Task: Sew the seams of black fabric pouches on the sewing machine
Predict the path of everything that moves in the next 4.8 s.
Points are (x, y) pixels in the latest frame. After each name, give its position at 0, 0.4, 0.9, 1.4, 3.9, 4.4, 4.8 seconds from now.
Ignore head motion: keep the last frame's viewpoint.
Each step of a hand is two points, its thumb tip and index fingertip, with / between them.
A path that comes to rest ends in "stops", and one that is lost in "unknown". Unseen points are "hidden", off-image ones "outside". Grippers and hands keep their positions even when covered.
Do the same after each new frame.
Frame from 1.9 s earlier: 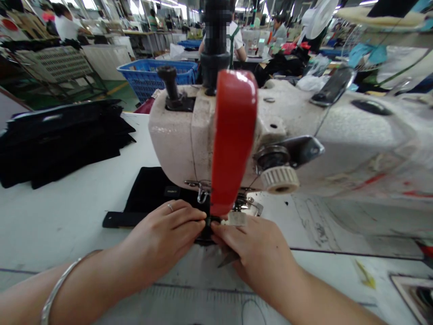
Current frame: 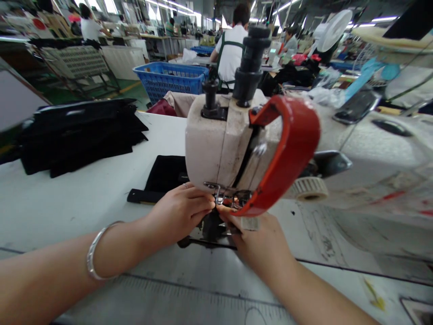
black fabric zipper pouch: (83, 121) (83, 121) (83, 121) (83, 121) (20, 71) (152, 257) (142, 299)
left hand: (211, 202)/(214, 211) (212, 204)/(214, 211) (212, 202)/(216, 209) (211, 201)/(213, 207) outside (147, 296)/(157, 237) (129, 309)/(134, 317)
right hand: (236, 222)/(220, 213) (233, 219)/(221, 210) (234, 217)/(220, 206) (229, 221)/(223, 218) (198, 262)/(184, 260) (190, 281)/(179, 254) (194, 323)/(202, 320)

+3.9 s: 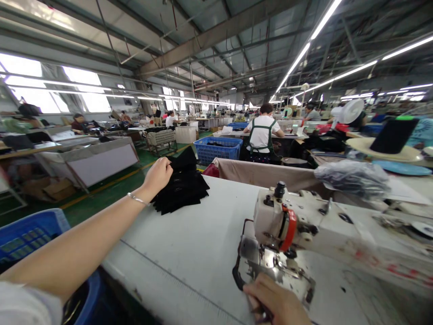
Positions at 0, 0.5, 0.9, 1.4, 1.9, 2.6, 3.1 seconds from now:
black fabric zipper pouch: (180, 166) (215, 297) outside outside outside outside outside
left hand: (178, 171)/(176, 166) (224, 316)/(225, 271) (224, 306)/(227, 313) outside outside/(243, 289) outside/(244, 273) outside/(246, 300)
right hand: (256, 306)/(245, 300) (253, 317)/(243, 289) outside outside outside outside outside

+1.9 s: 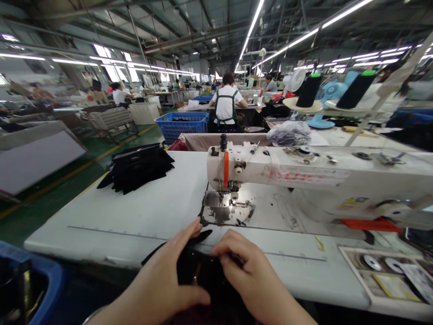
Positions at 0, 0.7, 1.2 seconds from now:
metal thread snips: hidden (231, 264) (241, 263)
left hand: (198, 286)/(199, 224) (194, 245)/(190, 208) (191, 249)/(192, 225)
right hand: (226, 259)/(211, 263) (206, 269)/(223, 285) (209, 259)/(224, 271)

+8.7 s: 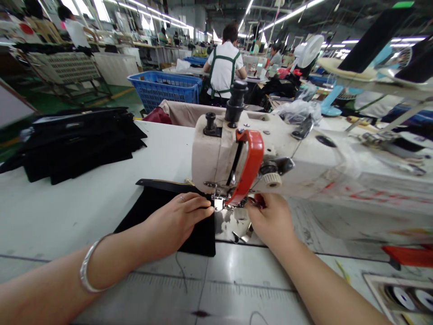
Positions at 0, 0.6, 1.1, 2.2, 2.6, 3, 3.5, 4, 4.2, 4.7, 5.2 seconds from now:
black fabric zipper pouch: (169, 213) (171, 213) hidden (172, 212) (170, 208) (174, 200) (177, 200) (178, 201) (181, 202) (178, 201) (174, 197)
metal thread snips: (253, 202) (251, 222) (252, 226) (218, 272) (220, 275) (223, 267) (235, 259) (235, 259) (246, 254) (241, 254) (234, 256)
left hand: (191, 220)/(212, 215) (209, 254)/(216, 237) unknown
right hand: (247, 197)/(250, 210) (243, 223)/(235, 225) (254, 233)/(244, 233) (215, 246)/(211, 251) (211, 256)/(205, 250) (219, 249)/(205, 241) (229, 248)/(212, 238) (235, 250)/(218, 243) (238, 246)/(225, 242) (239, 245)/(221, 240) (235, 251)/(213, 237)

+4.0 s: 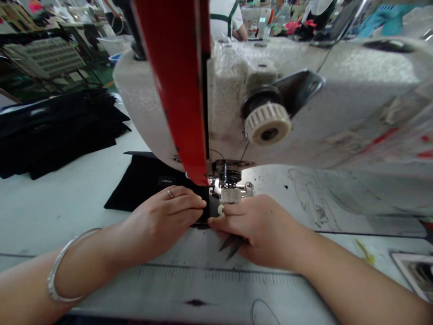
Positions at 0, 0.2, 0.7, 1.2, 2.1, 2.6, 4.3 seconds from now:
black fabric zipper pouch: (161, 186) (163, 186) (161, 186) (157, 181) (154, 158) (143, 175) (163, 237)
metal thread snips: (233, 244) (245, 239) (239, 239) (232, 241) (223, 223) (225, 224) (221, 274)
left hand: (196, 217)/(205, 218) (194, 217)/(207, 218) (191, 218)/(203, 221) (190, 217)/(202, 220) (194, 183)/(205, 186) (195, 186)/(204, 190) (134, 240)/(127, 202)
right hand: (233, 234)/(213, 227) (237, 230)/(220, 227) (238, 229)/(216, 224) (234, 235)/(207, 222) (223, 211)/(208, 196) (223, 212)/(210, 198) (214, 284)/(202, 267)

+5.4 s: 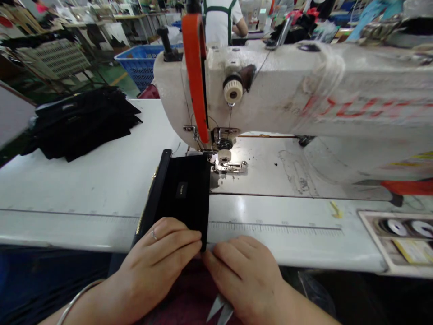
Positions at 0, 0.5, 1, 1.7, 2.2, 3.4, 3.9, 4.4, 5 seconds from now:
black fabric zipper pouch: (179, 200) (180, 200) (179, 198) (181, 179) (181, 161) (176, 135) (166, 182) (167, 191) (167, 185)
metal thread snips: (222, 309) (222, 306) (222, 300) (218, 253) (216, 230) (219, 190) (222, 194) (224, 206) (228, 202)
left hand: (187, 248)/(205, 247) (184, 251)/(202, 249) (188, 257)/(203, 252) (198, 218)/(209, 201) (189, 200)/(204, 199) (199, 162)/(206, 165) (193, 171)/(201, 173) (198, 185)/(208, 175) (202, 201)/(210, 186)
right hand: (214, 256)/(206, 262) (215, 258)/(206, 259) (217, 255)/(207, 252) (215, 228)/(206, 227) (231, 220)/(204, 200) (220, 181)/(211, 172) (226, 187)/(210, 178) (231, 199)/(207, 188) (234, 197)/(212, 187)

